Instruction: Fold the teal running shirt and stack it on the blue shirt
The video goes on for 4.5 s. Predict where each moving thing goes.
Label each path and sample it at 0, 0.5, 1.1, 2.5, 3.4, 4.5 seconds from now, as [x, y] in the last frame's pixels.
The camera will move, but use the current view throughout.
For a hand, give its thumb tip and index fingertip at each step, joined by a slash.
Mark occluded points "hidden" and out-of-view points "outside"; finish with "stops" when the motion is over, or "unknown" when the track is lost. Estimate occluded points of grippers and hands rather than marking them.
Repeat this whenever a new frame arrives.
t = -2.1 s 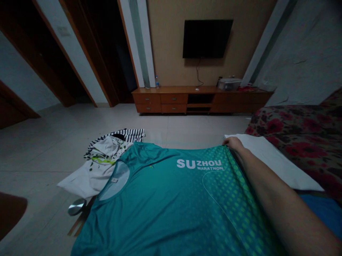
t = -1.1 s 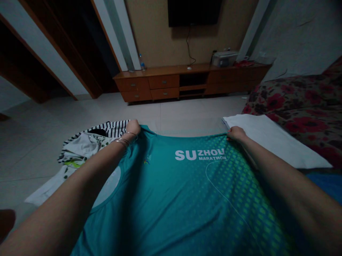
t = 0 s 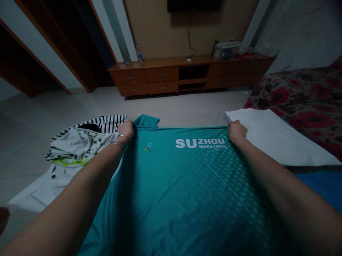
teal running shirt: [181, 179] [179, 176] [173, 173] [170, 207] [169, 228] [165, 225]
left hand: [130, 125]/[131, 125] [151, 127]/[152, 124] [148, 136]/[146, 125] outside/[64, 243] outside unknown
right hand: [229, 126]/[229, 126] [226, 124]/[224, 121] [219, 134]/[219, 128] outside outside outside

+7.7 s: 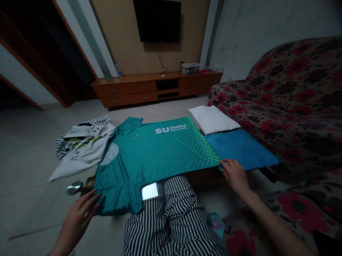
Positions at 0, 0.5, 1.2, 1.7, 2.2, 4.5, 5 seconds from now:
teal running shirt: [158, 149] [155, 153] [156, 153] [156, 154] [155, 154] [157, 165] [155, 161]
left hand: [95, 209]/[101, 193] [114, 215]/[122, 205] [96, 218]/[108, 201] [101, 214]/[117, 200] [111, 211]/[122, 198] [107, 132]/[113, 140] [118, 121]/[122, 131]
right hand: [224, 168]/[220, 163] [218, 165]/[216, 164] [218, 161]/[215, 160] [218, 161]/[215, 160] [220, 155]/[217, 152] [206, 132]/[204, 133] [203, 130]/[201, 131]

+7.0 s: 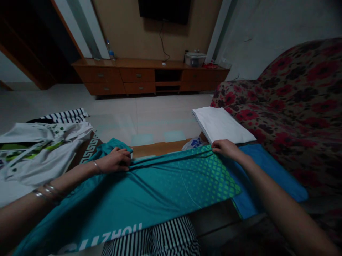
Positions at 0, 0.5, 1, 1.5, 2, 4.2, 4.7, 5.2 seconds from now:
teal running shirt: [147, 193] [145, 190] [143, 191] [132, 200] [117, 249] [154, 242] [165, 199] [173, 199]
left hand: [129, 169]/[126, 169] [129, 161]/[126, 161] [127, 160]/[123, 160] [90, 170]/[89, 166] [2, 217]/[20, 198] [96, 213]/[94, 198] [121, 173]/[123, 170] [118, 159]/[124, 155]
right hand: [214, 150]/[213, 149] [209, 146]/[207, 145] [212, 146]/[211, 145] [242, 156]/[236, 151] outside/[330, 162] [246, 167]/[244, 164] [226, 152]/[227, 152] [227, 151]/[226, 149]

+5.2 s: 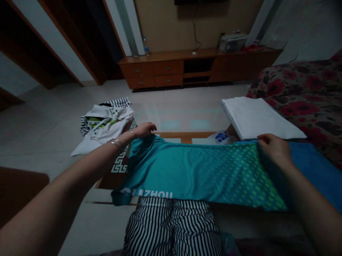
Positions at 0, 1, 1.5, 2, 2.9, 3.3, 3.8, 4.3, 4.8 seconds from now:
teal running shirt: [192, 173] [166, 177] [165, 175] [159, 180] [163, 178] [157, 180] [170, 177] [174, 173] [168, 173]
left hand: [151, 134]/[156, 132] [113, 196]/[110, 196] [89, 189]/[95, 180] [101, 168]/[99, 160] [98, 183]/[101, 174] [90, 187]/[93, 179] [133, 164]/[125, 154] stops
right hand: [257, 141]/[256, 138] [138, 135]/[137, 135] [139, 133]/[136, 133] [124, 152]/[122, 154] [125, 149]/[125, 148] [122, 143]/[124, 143] [150, 143]/[152, 133] [159, 135]/[158, 133] [142, 130]/[142, 130]

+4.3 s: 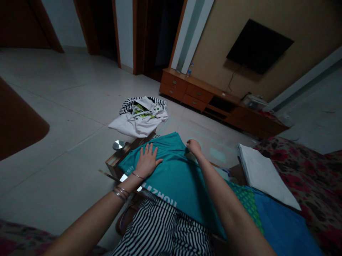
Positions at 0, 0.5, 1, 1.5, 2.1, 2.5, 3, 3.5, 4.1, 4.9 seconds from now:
right hand: [187, 145]/[186, 144] [175, 134]/[174, 134] [173, 136]/[173, 135] [184, 138]/[184, 136] [175, 128]/[175, 128] [179, 136]/[182, 139] [180, 142]/[182, 138] [192, 141]/[190, 141] [183, 142]/[185, 140] [184, 142]/[186, 141]

